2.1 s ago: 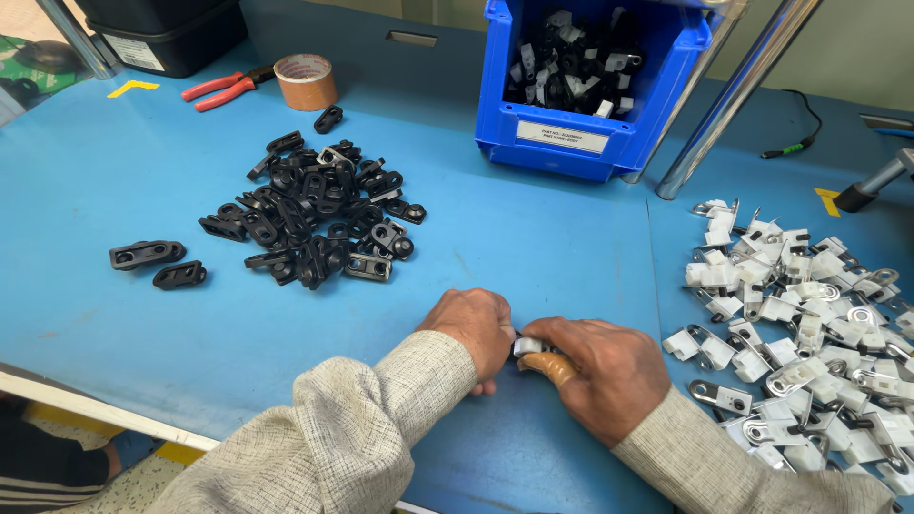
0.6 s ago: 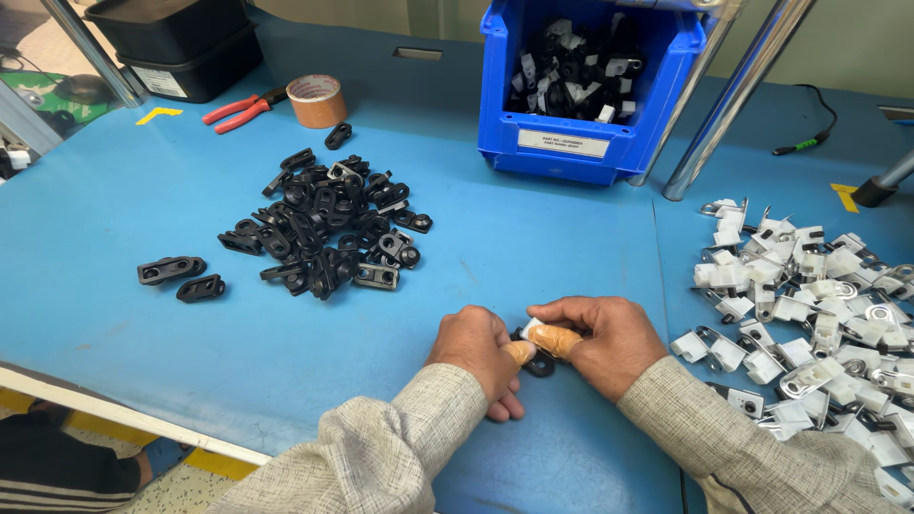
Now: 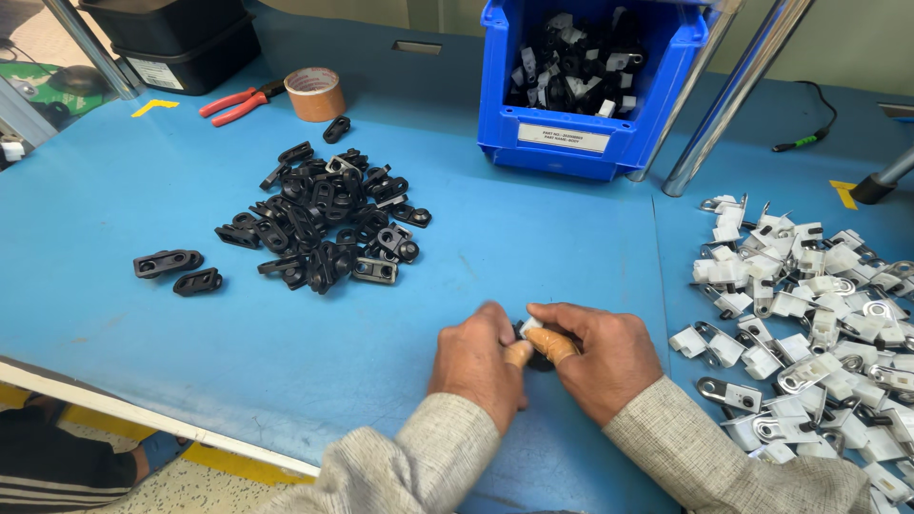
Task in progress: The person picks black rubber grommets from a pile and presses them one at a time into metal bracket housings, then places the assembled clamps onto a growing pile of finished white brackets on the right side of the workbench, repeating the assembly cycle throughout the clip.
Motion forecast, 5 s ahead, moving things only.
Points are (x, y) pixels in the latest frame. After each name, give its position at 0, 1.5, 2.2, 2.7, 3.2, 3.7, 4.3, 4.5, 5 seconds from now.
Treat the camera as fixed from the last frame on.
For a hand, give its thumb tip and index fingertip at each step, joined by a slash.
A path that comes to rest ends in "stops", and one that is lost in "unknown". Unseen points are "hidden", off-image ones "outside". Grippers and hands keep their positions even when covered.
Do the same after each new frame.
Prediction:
black rubber grommet: (534, 353) (526, 345) (524, 347) (514, 344) (516, 349) (529, 349) (528, 332) (525, 327) (523, 326)
metal bracket with white block: (531, 328) (530, 350) (530, 353) (520, 347) (519, 350) (533, 348) (531, 332) (528, 327) (526, 326)
left hand: (523, 347)/(510, 346) (539, 372)/(528, 335) (534, 368)/(522, 340) (531, 358)/(508, 335) (529, 361)/(516, 342) (533, 360)/(521, 357) (536, 340)/(531, 350) (530, 333)/(525, 345) (520, 345)/(523, 346)
right hand: (539, 337)/(531, 301) (560, 354)/(553, 348) (561, 357)/(548, 357) (557, 355)/(539, 347) (548, 342)/(540, 338) (550, 310)/(541, 330) (556, 337)/(548, 342) (566, 341)/(547, 341) (546, 345)/(545, 358)

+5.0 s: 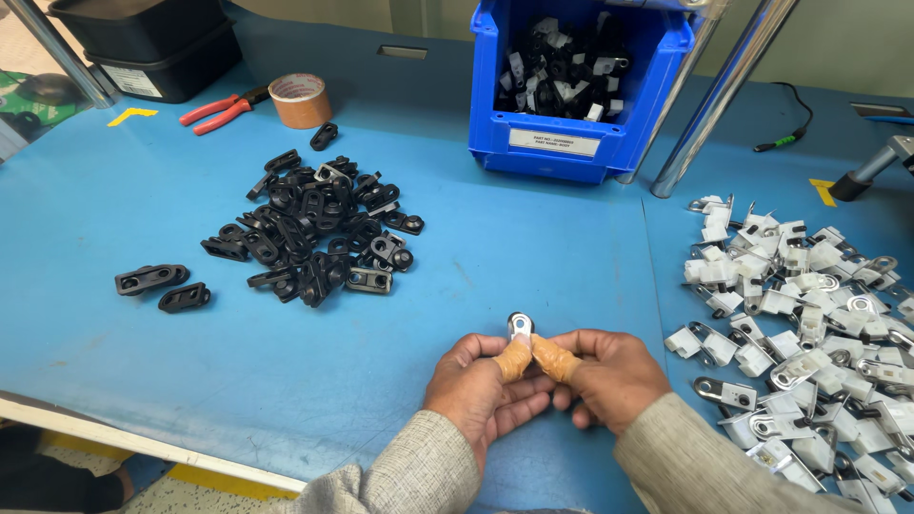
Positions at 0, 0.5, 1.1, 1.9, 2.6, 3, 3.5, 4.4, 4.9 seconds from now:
black rubber grommet: (518, 330) (517, 327) (535, 347) (526, 340) (537, 343) (531, 339) hidden hidden hidden
metal bracket with white block: (521, 330) (519, 327) (541, 347) (529, 340) (538, 340) (534, 331) hidden hidden hidden
black rubber grommet: (391, 253) (391, 253) (391, 253) (391, 253) (391, 253) (391, 253) (391, 253) (497, 325) (476, 321)
metal bracket with white block: (683, 343) (683, 343) (683, 343) (683, 343) (683, 343) (683, 343) (683, 343) (692, 339) (621, 328)
left hand: (516, 350)/(519, 350) (523, 336)/(518, 346) (547, 363)/(531, 365) (536, 348)/(523, 355) (546, 369)/(520, 330) (514, 386)/(502, 357) (386, 308)/(375, 291) (513, 304)/(506, 302) (477, 324)/(464, 319)
right hand: (541, 348)/(540, 361) (552, 369)/(540, 345) (568, 326)/(555, 330) (561, 378)/(539, 331) (558, 342)/(547, 318) (560, 294)/(547, 281) (562, 342)/(555, 328) (674, 363)/(683, 317) (603, 350)/(623, 310)

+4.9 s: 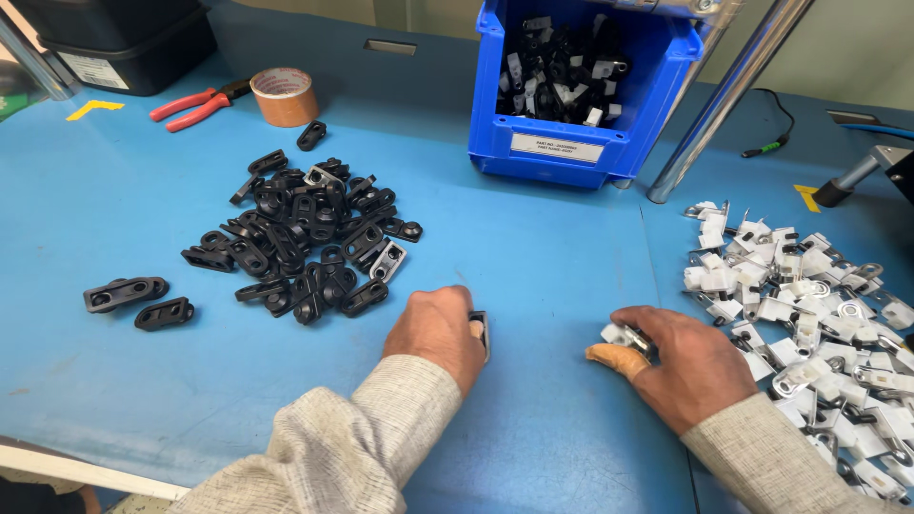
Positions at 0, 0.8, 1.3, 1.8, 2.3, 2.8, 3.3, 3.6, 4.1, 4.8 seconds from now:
black rubber grommet: (480, 333) (497, 354) (496, 355) (521, 363) (535, 369) (517, 362) (522, 357) (523, 361) (520, 354) (503, 343)
metal bracket with white block: (626, 337) (577, 337) (578, 332) (575, 326) (541, 342) (526, 355) (527, 338) (530, 332) (529, 325) (514, 331)
left hand: (475, 332)/(461, 326) (489, 346)/(469, 337) (483, 349)/(465, 339) (504, 350)/(495, 354) (516, 362)/(498, 375) (504, 346)/(509, 362) (529, 358)/(498, 365) (528, 362)/(505, 370) (505, 344)/(500, 347) (522, 368)/(504, 327)
right hand: (599, 355)/(618, 314) (584, 360)/(584, 307) (592, 363)/(581, 306) (572, 340)/(586, 308) (552, 368)/(553, 324) (543, 377)/(533, 340) (529, 358)/(525, 319) (542, 344)/(529, 322) (529, 338)/(525, 311) (520, 344)/(520, 331)

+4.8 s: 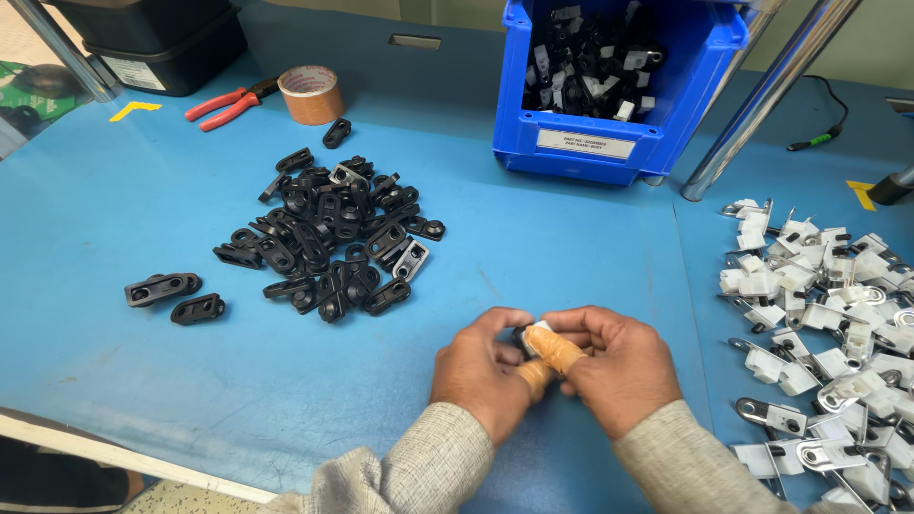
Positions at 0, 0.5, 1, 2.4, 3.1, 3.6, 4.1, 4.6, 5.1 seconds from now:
black rubber grommet: (526, 344) (526, 354) (523, 347) (519, 352) (517, 340) (526, 340) (533, 326) stops
metal bracket with white block: (537, 333) (531, 358) (527, 351) (522, 352) (521, 339) (531, 342) (536, 326) stops
left hand: (545, 368)/(527, 326) (542, 380)/(529, 346) (536, 368)/(529, 336) (535, 361)/(523, 339) (521, 346)/(514, 350) (545, 355)/(526, 346) (544, 339)/(535, 339) (540, 330)/(534, 336) (538, 334)/(535, 331)
right hand: (543, 344)/(543, 330) (551, 351)/(548, 356) (558, 393)/(546, 349) (559, 346)/(539, 335) (560, 300)/(544, 327) (552, 294)/(542, 318) (573, 322)/(555, 311) (566, 326)/(551, 315) (559, 324)/(551, 320)

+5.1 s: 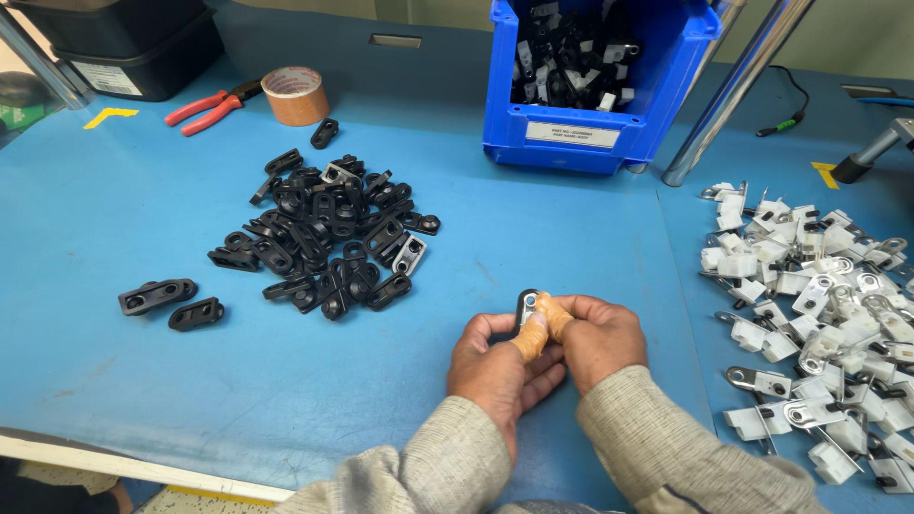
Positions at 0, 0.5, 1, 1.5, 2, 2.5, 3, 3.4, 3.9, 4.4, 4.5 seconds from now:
black rubber grommet: (526, 310) (516, 315) (522, 313) (518, 316) (536, 333) (547, 273) hidden hidden hidden hidden hidden
metal bracket with white block: (530, 308) (517, 313) (522, 313) (518, 316) (541, 333) (555, 265) hidden hidden hidden hidden hidden
black rubber grommet: (363, 281) (363, 281) (363, 281) (363, 281) (363, 281) (363, 281) (425, 307) (476, 328) (540, 354) (538, 355) (547, 365)
metal bracket with white block: (757, 421) (757, 421) (757, 421) (757, 421) (757, 421) (757, 421) (757, 421) (757, 421) (744, 420) (645, 379) (624, 387)
black rubber grommet: (388, 291) (388, 291) (388, 291) (388, 291) (388, 291) (388, 291) (393, 286) (429, 284) (378, 294) stops
left hand: (535, 322)/(531, 320) (520, 313)/(514, 325) (524, 316)/(517, 330) (524, 317)/(520, 332) (556, 364)/(522, 328) (524, 369)/(503, 340) (403, 300)/(388, 275) (429, 308)/(418, 259) (535, 367)/(518, 337) (535, 353)/(521, 346) (532, 359)/(514, 345)
right hand: (553, 312)/(544, 309) (549, 388)/(532, 337) (549, 350)/(536, 332) (560, 384)/(538, 344) (568, 326)/(555, 317) (577, 244)/(560, 236) (603, 358)/(601, 341) (778, 397)/(792, 373) (734, 450)/(750, 417) (642, 398)/(644, 358) (606, 408)/(614, 358)

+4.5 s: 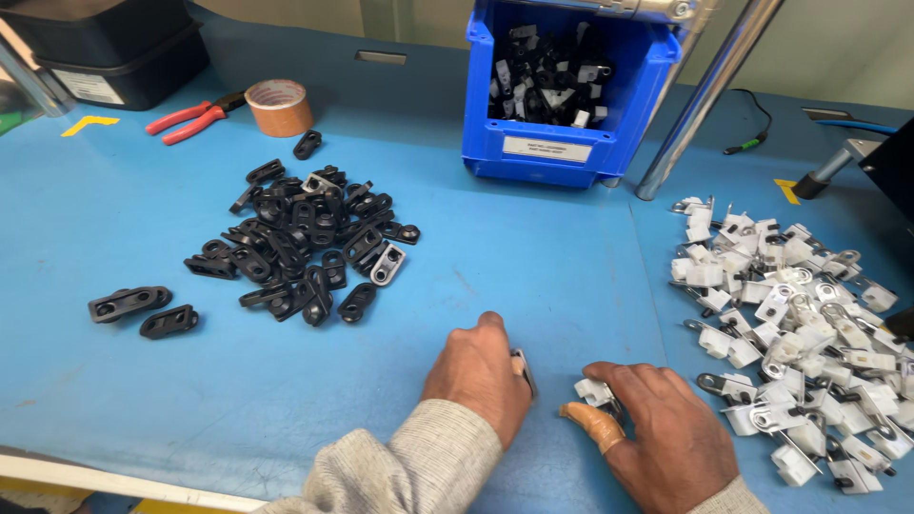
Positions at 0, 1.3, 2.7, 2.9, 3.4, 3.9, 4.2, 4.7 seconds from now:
black rubber grommet: (523, 373) (557, 390) (550, 385) (550, 383) (553, 366) (547, 363) (530, 357) (537, 377)
metal bracket with white block: (596, 393) (566, 362) (556, 357) (558, 355) (565, 342) (565, 348) (543, 353) (541, 378)
left hand: (510, 368)/(493, 354) (535, 384)/(520, 391) (558, 382)/(529, 400) (537, 369)/(537, 384) (549, 369)/(520, 344) (554, 376)/(549, 347) (543, 381)/(533, 345) (542, 398)/(543, 345)
right hand: (584, 417)/(591, 367) (563, 383)/(574, 340) (565, 371)/(551, 345) (557, 366)/(548, 340) (567, 363)/(560, 326) (568, 356)/(564, 349) (563, 351)/(560, 352) (554, 366)/(559, 381)

